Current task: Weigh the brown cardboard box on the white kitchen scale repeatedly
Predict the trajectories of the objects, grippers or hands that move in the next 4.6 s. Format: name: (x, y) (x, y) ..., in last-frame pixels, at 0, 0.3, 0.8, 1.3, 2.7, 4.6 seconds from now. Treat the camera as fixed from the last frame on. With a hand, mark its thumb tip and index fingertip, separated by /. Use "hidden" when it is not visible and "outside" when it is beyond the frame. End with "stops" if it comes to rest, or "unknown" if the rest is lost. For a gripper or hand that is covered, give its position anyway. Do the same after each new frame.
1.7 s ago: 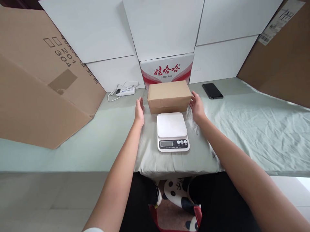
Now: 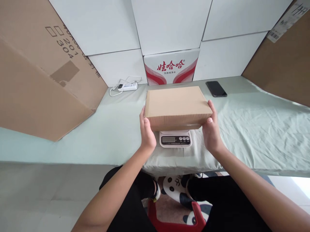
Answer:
left hand: (144, 116)/(147, 105) (145, 116)/(147, 105) (145, 116)/(147, 105) (146, 115)/(147, 105) (145, 113)/(145, 105) (188, 160)/(190, 163)

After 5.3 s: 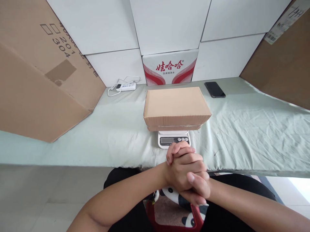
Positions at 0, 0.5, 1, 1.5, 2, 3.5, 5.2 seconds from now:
brown cardboard box: (176, 109) (176, 109) (176, 109) (176, 109) (176, 109) (176, 109) (174, 92)

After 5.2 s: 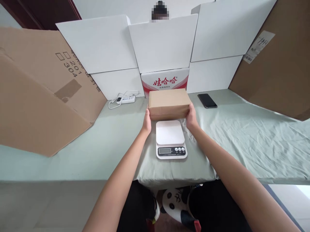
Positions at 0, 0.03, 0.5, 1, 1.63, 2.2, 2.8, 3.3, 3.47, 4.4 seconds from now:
right hand: (190, 102)/(184, 98) (190, 103)/(184, 99) (192, 103)/(191, 98) (190, 105)/(183, 101) (186, 107)/(181, 105) (185, 107)/(182, 103) stops

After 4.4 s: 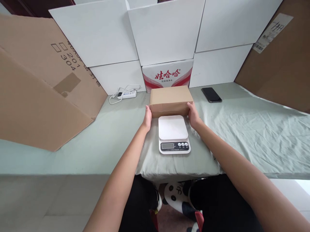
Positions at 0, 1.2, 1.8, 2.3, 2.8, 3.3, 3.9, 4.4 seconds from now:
brown cardboard box: (171, 101) (171, 101) (170, 101) (172, 97) (176, 117) stops
left hand: (145, 104)/(155, 99) (146, 104)/(155, 100) (146, 104)/(154, 100) (150, 109)/(148, 97) (147, 131)/(148, 115) (148, 129)/(149, 114) stops
right hand: (187, 102)/(184, 98) (186, 103)/(185, 98) (186, 103)/(184, 98) (188, 106)/(190, 93) (198, 126)/(197, 112) stops

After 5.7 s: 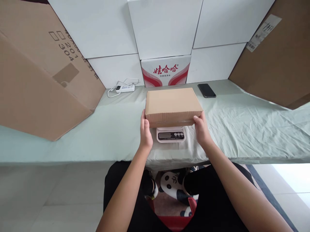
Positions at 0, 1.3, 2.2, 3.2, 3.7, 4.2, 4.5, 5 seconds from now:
brown cardboard box: (173, 107) (173, 108) (173, 108) (173, 107) (173, 91) (169, 91) (170, 95) (170, 95)
left hand: (144, 118)/(146, 107) (141, 118)/(143, 107) (143, 118)/(144, 107) (144, 119)/(147, 108) (144, 100)/(147, 90) (145, 94)/(150, 92) (148, 97)/(151, 95) (145, 98)/(149, 96)
right hand: (193, 116)/(193, 103) (196, 116)/(198, 103) (195, 116)/(197, 103) (195, 115)/(195, 102) (193, 100)/(200, 84) (184, 94)/(186, 85) (184, 96)/(186, 89) (190, 95)/(192, 87)

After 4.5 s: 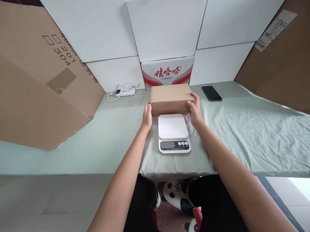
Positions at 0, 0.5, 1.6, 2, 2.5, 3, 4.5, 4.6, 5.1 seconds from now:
brown cardboard box: (172, 99) (172, 99) (171, 99) (171, 97) (173, 98) (173, 112) stops
left hand: (148, 103)/(152, 99) (145, 103)/(150, 100) (145, 102)/(152, 101) (147, 102)/(152, 100) (148, 116)/(149, 108) (144, 130)/(147, 119) (135, 128)/(139, 118) stops
right hand: (188, 101)/(190, 93) (194, 99)/(196, 91) (189, 101)/(189, 95) (187, 100)/(187, 93) (194, 110)/(201, 91) (195, 124)/(202, 105) (207, 123)/(211, 106) stops

